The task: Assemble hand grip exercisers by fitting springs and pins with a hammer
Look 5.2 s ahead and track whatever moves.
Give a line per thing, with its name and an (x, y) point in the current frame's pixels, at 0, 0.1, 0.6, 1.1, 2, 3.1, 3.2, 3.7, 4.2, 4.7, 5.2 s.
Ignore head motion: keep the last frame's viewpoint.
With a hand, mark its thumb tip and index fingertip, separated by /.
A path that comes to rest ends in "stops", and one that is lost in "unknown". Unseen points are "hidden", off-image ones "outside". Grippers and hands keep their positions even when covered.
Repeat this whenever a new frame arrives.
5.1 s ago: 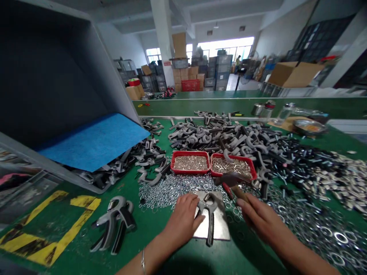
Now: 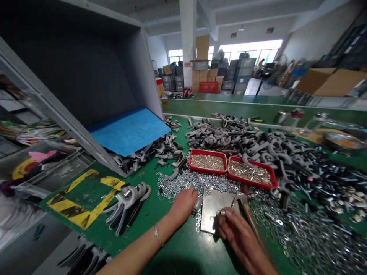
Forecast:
grey and black slotted gripper handle: (197, 204) (194, 202) (198, 218) (193, 222) (207, 228) (196, 235) (197, 236) (201, 242) (201, 239) (201, 244) (200, 248)
steel coil spring: (222, 213) (224, 214) (218, 224) (216, 234) (227, 241) (222, 241) (222, 240) (220, 243) stops
left hand: (193, 198)/(196, 200) (190, 198)/(195, 197) (212, 224)/(211, 218) (208, 226)/(208, 222) (204, 226)/(211, 226) (210, 234)/(210, 232) (212, 236)/(211, 234) (219, 245)/(217, 239) (216, 242)/(215, 236) (218, 248)/(216, 243) (216, 250)/(215, 248)
right hand: (228, 211)/(225, 214) (230, 214)/(226, 212) (224, 223)/(221, 222) (221, 231)/(218, 233) (234, 239)/(231, 245) (227, 239)/(225, 244) (227, 238)/(225, 243) (227, 243)/(222, 245) (227, 245)/(224, 242) (226, 242)/(222, 238) (226, 242)/(220, 242)

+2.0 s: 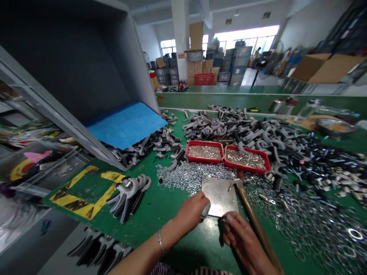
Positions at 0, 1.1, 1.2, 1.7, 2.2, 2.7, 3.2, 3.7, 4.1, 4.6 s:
grey and black slotted gripper handle: (205, 211) (195, 216) (196, 217) (200, 221) (200, 219) (200, 222) (199, 226) (202, 212) (209, 197) (209, 199)
steel coil spring: (224, 218) (219, 219) (219, 218) (217, 221) (217, 221) (218, 221) (219, 220) (228, 210) (232, 203) (229, 200)
left hand: (203, 209)/(209, 208) (208, 214)/(208, 213) (210, 215)/(209, 214) (216, 222)/(214, 218) (214, 220)/(212, 216) (215, 225)/(213, 221) (213, 226)/(213, 225) (206, 217)/(207, 205) (209, 203)/(211, 190) (212, 202)/(208, 192)
right hand: (230, 217)/(227, 222) (224, 217)/(222, 222) (224, 216)/(221, 221) (223, 220)/(219, 222) (223, 222)/(220, 220) (222, 219)/(219, 217) (222, 219)/(217, 220) (229, 211)/(225, 207) (230, 204)/(228, 199) (228, 200)/(227, 196)

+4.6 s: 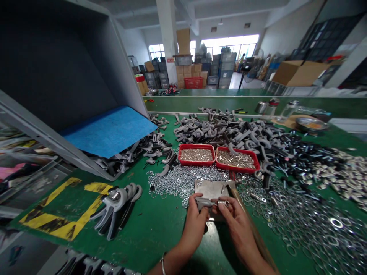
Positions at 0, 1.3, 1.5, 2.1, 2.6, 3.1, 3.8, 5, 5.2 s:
grey and black slotted gripper handle: (203, 203) (199, 223) (206, 230) (203, 232) (199, 213) (201, 217) (200, 217) (204, 213) (208, 214)
steel coil spring: (222, 203) (195, 210) (203, 214) (201, 216) (192, 200) (194, 204) (194, 205) (196, 203) (200, 202)
small metal adjuster nut: hidden hidden hidden hidden (207, 209) (206, 219) (205, 219) (207, 214) (214, 216)
left hand: (205, 207)/(201, 196) (206, 211)/(205, 219) (211, 217)/(209, 226) (211, 218)/(207, 226) (200, 199)/(201, 207) (203, 204)/(203, 210) (204, 204)/(202, 211) (205, 201)/(205, 204) (209, 202)/(208, 206)
right hand: (221, 204)/(220, 199) (242, 186)/(238, 188) (231, 175)/(228, 174) (212, 173)/(210, 176) (208, 203)/(208, 206) (205, 217)/(206, 220) (207, 217)/(206, 220) (211, 222)/(204, 210) (218, 221)/(210, 209)

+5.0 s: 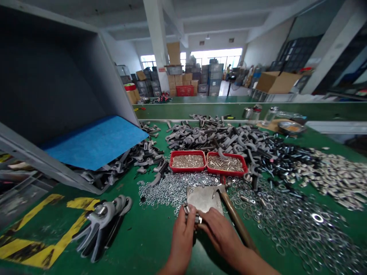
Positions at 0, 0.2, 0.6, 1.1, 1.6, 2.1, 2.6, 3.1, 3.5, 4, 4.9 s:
grey and black slotted gripper handle: (194, 219) (199, 221) (201, 213) (205, 212) (196, 218) (196, 219) (198, 221) (196, 223) (197, 224) (199, 226) (202, 230)
steel coil spring: (186, 210) (191, 208) (194, 204) (195, 202) (187, 206) (188, 206) (192, 207) (189, 211) (191, 212) (195, 216) (197, 218)
small metal adjuster nut: (198, 220) (205, 222) (206, 214) (208, 212) hidden hidden hidden hidden hidden hidden hidden
adjusting screw with black knob: hidden hidden (276, 180) (248, 190) (208, 215) (208, 220) (208, 222) (205, 226) (206, 227) (207, 227) (211, 235)
left hand: (195, 207)/(196, 210) (199, 208)/(199, 212) (205, 202)/(205, 208) (203, 200)/(208, 206) (192, 205)/(199, 205) (194, 208)/(198, 215) (197, 209)/(200, 213) (196, 213)/(198, 219) (197, 214)/(198, 220) (199, 218)/(199, 223) (202, 218)/(202, 225)
right hand: (202, 229)/(195, 216) (209, 226)/(202, 215) (274, 178)/(274, 179) (254, 186)/(251, 181) (210, 222)/(207, 212) (207, 227)/(206, 228) (204, 224)/(204, 235) (200, 235)/(205, 233) (202, 230)/(203, 241) (203, 221)/(203, 245) (200, 241)/(204, 239)

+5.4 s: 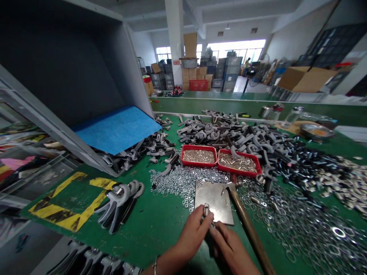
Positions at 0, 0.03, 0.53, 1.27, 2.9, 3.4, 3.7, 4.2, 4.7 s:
claw hammer with wooden handle: (243, 216) (243, 216) (243, 216) (243, 216) hidden hidden (251, 205) (244, 205) (240, 202)
grey and black slotted gripper handle: (209, 225) (209, 225) (206, 220) (210, 219) (208, 195) stops
steel coil spring: (206, 211) (206, 211) (202, 207) (206, 208) (216, 193) stops
adjusting screw with black knob: (215, 227) (215, 227) (212, 224) hidden (210, 205) stops
left hand: (211, 213)/(210, 220) (211, 214)/(210, 220) (208, 208)/(207, 213) (212, 210)/(212, 215) (228, 167)/(228, 167) (232, 164)/(231, 160) (233, 165)/(231, 161) (230, 158)/(231, 158) (206, 185)/(204, 189)
right hand: (212, 228)/(211, 237) (214, 226)/(210, 240) (210, 232)/(215, 229) (216, 217)/(211, 237) unknown

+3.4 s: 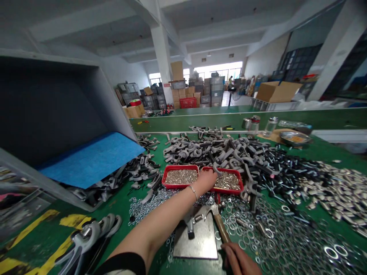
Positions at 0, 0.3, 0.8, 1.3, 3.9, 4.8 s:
claw hammer with wooden handle: hidden (223, 234) (222, 234) (220, 232) (212, 222) (212, 222)
grey and black slotted gripper handle: (190, 223) (190, 223) (190, 223) (188, 223) (193, 232) (208, 248)
steel coil spring: (199, 218) (199, 218) (199, 218) (199, 218) (207, 232) (212, 236)
adjusting screw with black knob: (191, 235) (191, 235) (191, 235) (191, 235) (200, 250) hidden
grey and black hooked gripper handle: (152, 190) (152, 190) (152, 190) (152, 190) (150, 180) (194, 232)
left hand: (214, 182)/(213, 177) (215, 183)/(213, 178) (210, 176)/(211, 176) (183, 212)/(182, 216) (147, 187)/(147, 184) (190, 243)/(195, 225)

